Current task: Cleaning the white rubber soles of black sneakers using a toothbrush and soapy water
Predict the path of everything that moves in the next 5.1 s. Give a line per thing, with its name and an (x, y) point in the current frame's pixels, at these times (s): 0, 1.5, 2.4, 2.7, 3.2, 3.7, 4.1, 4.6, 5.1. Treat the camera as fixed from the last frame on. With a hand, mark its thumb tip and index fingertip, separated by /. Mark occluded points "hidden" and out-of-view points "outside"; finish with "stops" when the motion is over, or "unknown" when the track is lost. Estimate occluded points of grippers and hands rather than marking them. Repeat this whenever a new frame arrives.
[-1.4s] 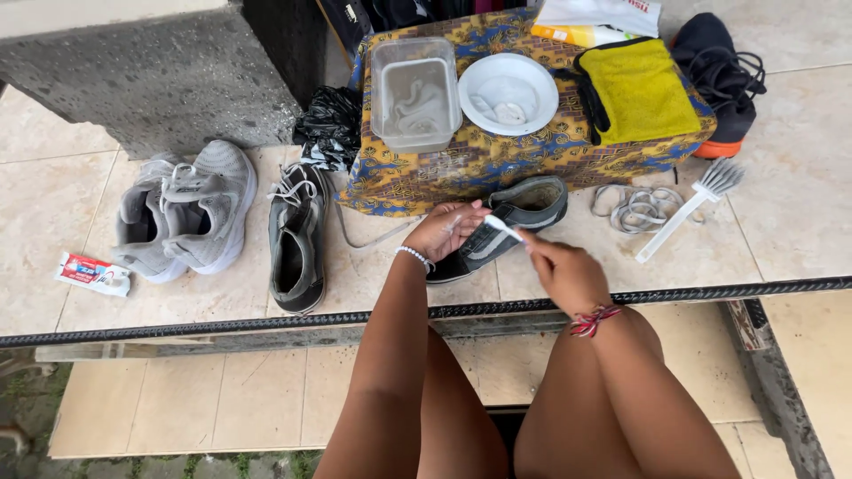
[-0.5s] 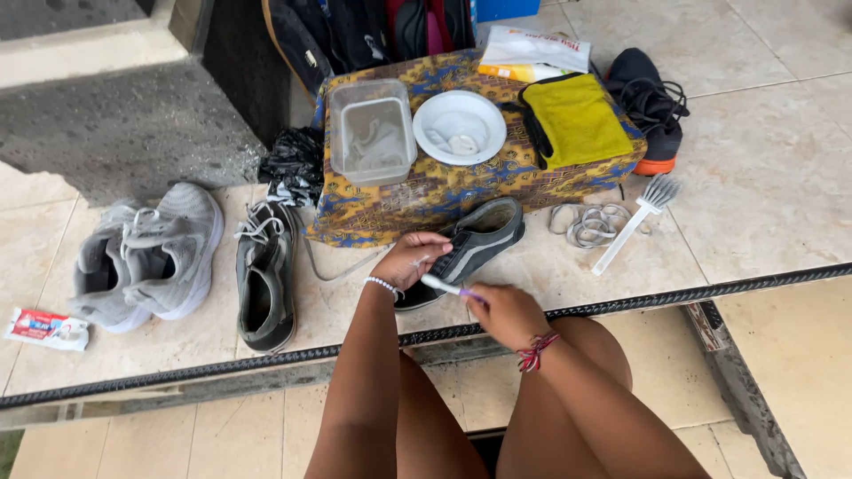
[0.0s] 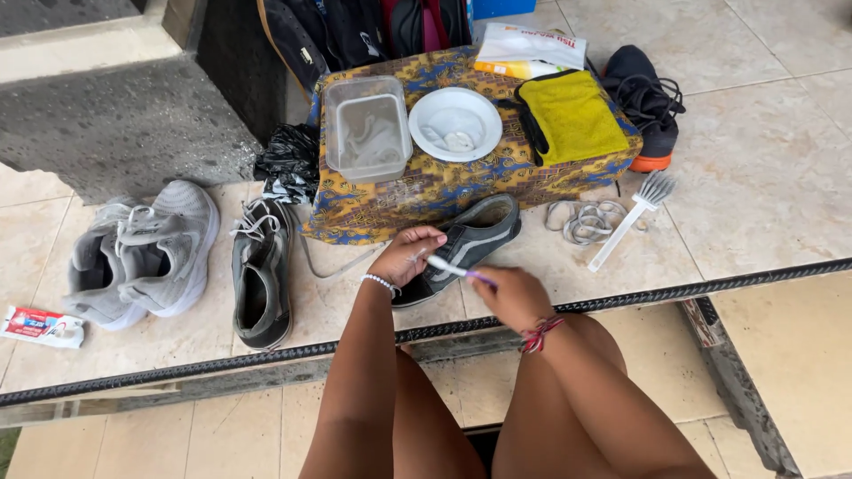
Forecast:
white and purple toothbrush: (465, 273) (472, 257) (477, 247) (476, 247) (455, 290) (471, 256) (498, 240) (483, 248) (478, 246)
left hand: (445, 239)/(446, 238) (441, 235)/(441, 237) (424, 218)/(443, 232) (425, 219)/(443, 232) (425, 218)/(443, 230) (431, 220)/(445, 226) (430, 218)/(445, 227) (444, 235)/(451, 231) (445, 238)/(450, 226)
right hand: (473, 282)/(474, 286) (479, 265)/(478, 263) (484, 258)/(483, 257) (483, 256)/(484, 260) (461, 300)/(469, 310) (478, 266)/(484, 276) (503, 256)/(505, 258) (490, 262)/(491, 272) (480, 262)/(479, 274)

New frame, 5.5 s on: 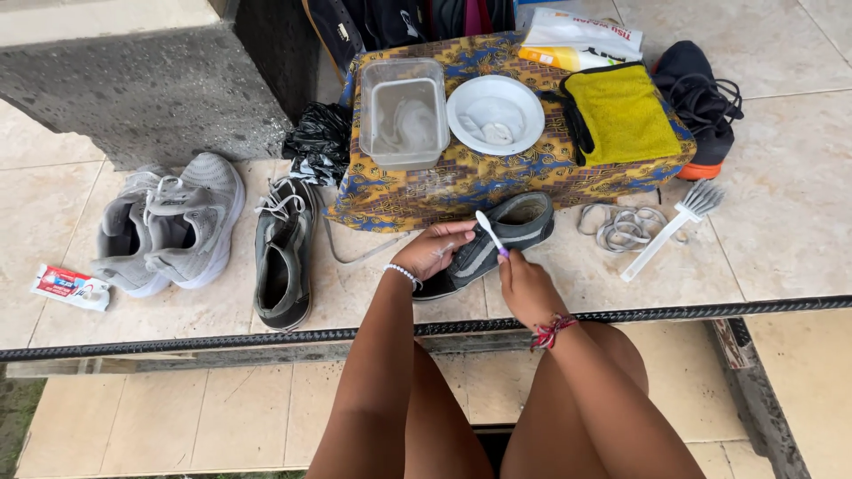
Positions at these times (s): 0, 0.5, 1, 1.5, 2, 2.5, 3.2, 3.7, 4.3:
white and purple toothbrush: (499, 246) (505, 248) (488, 271) (526, 249) (512, 231) (423, 156) (417, 131) (402, 132) (512, 141)
left hand: (472, 236)/(477, 222) (471, 238)/(474, 227) (468, 235)/(474, 226) (440, 312)/(413, 254) (449, 306)/(422, 245) (453, 296)/(431, 234) (443, 279)/(425, 220) (443, 279)/(422, 218) (444, 287)/(423, 222)
right hand: (499, 261)/(503, 271) (504, 267)/(504, 281) (494, 286)/(493, 298) (530, 278)/(536, 256) (523, 258)/(524, 231) (445, 175)/(447, 164) (425, 136)/(434, 141) (415, 132)/(412, 136) (526, 159)/(523, 147)

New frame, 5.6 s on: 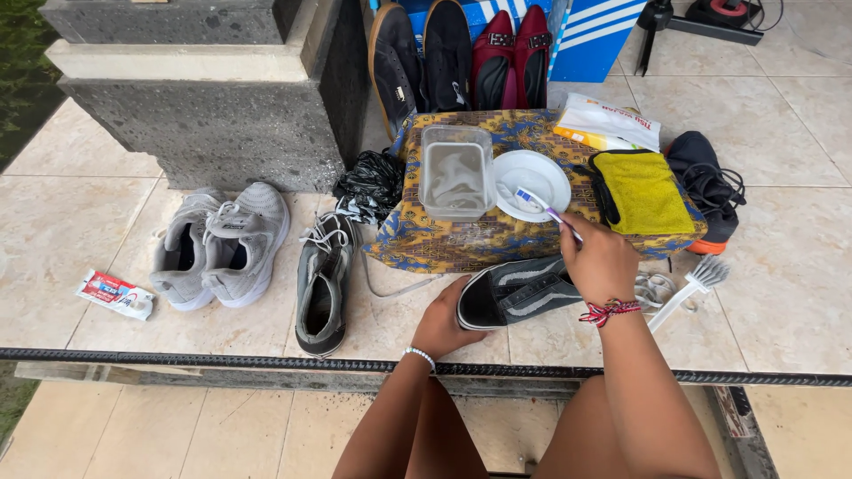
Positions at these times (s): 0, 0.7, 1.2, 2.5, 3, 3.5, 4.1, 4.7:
white and purple toothbrush: (554, 216) (525, 267) (499, 316) (517, 311) (499, 335) (520, 305) (516, 306) (521, 317)
right hand: (563, 229)/(561, 219) (554, 289)/(543, 275) (517, 341)/(499, 315) (529, 340)/(513, 310) (509, 357)/(496, 349) (529, 331)/(513, 309) (525, 327)/(510, 306) (531, 334)/(515, 320)

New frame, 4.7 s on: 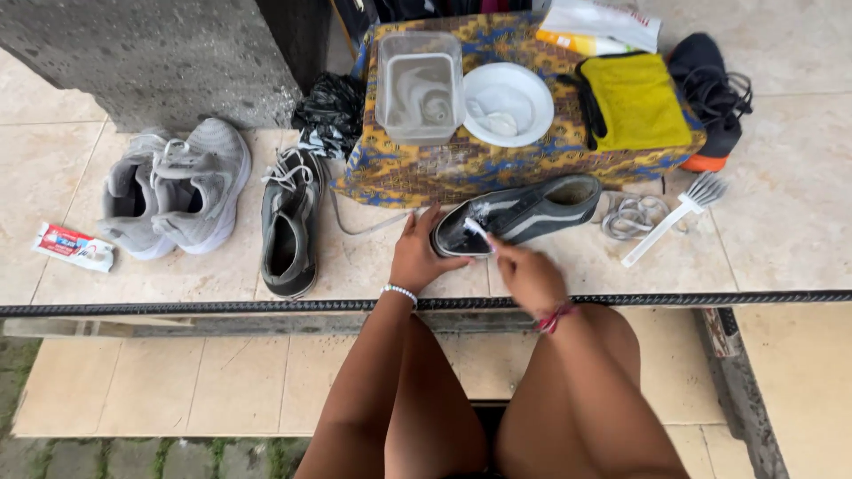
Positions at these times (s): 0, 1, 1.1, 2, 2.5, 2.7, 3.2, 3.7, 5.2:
white and purple toothbrush: (491, 241) (508, 226) (492, 240) (480, 245) (482, 240) (473, 257) (488, 233) (463, 264) (451, 264)
right hand: (501, 257)/(485, 245) (520, 246)/(506, 228) (504, 260)/(486, 234) (488, 271)/(479, 237) (490, 271)/(479, 233) (478, 293)/(467, 249) (494, 264)/(485, 225) (471, 298)/(459, 255) (459, 304)/(447, 256)

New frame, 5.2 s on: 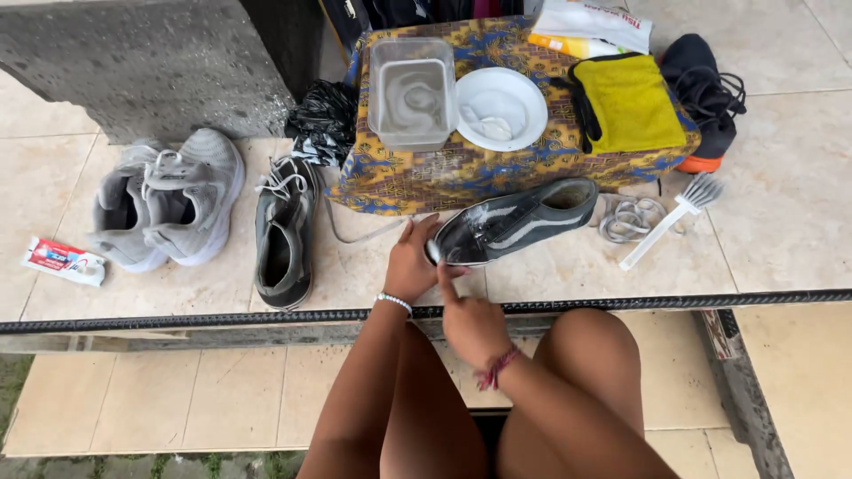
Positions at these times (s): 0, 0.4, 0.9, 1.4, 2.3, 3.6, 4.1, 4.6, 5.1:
white and purple toothbrush: (445, 271) (465, 252) (462, 269) (490, 248) (477, 258) (481, 250) (469, 255) (477, 247) (480, 250)
right hand: (454, 312)/(441, 263) (469, 285)/(458, 244) (472, 294)/(457, 259) (497, 264)/(481, 246) (489, 271)/(472, 253) (491, 262)/(475, 246) (483, 267)/(466, 253) (490, 263)/(474, 242) (493, 264)/(477, 248)

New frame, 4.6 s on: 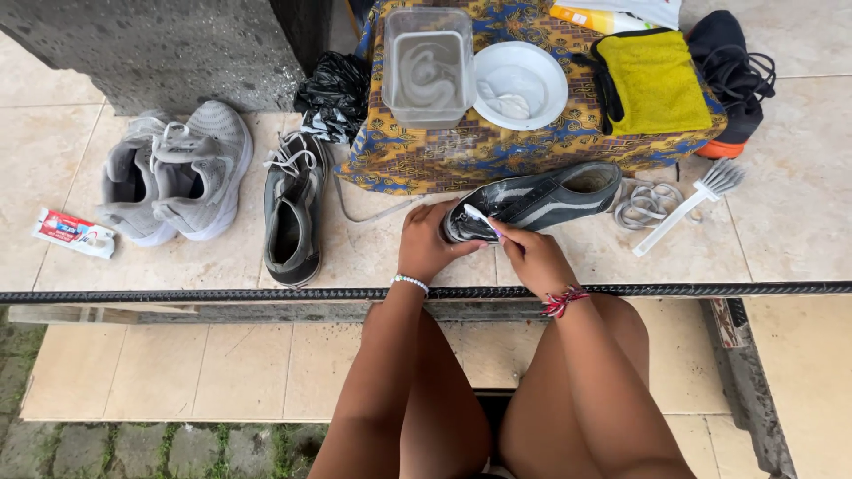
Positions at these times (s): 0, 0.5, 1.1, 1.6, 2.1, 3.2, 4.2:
white and purple toothbrush: (494, 229) (497, 232) (512, 240) (510, 235) (517, 203) (481, 238) (495, 231)
right hand: (506, 245)/(490, 224) (510, 247)/(494, 230) (531, 250)/(513, 236) (523, 247)/(506, 233) (528, 218)/(514, 202) (494, 249)/(479, 238) (502, 262)/(493, 225)

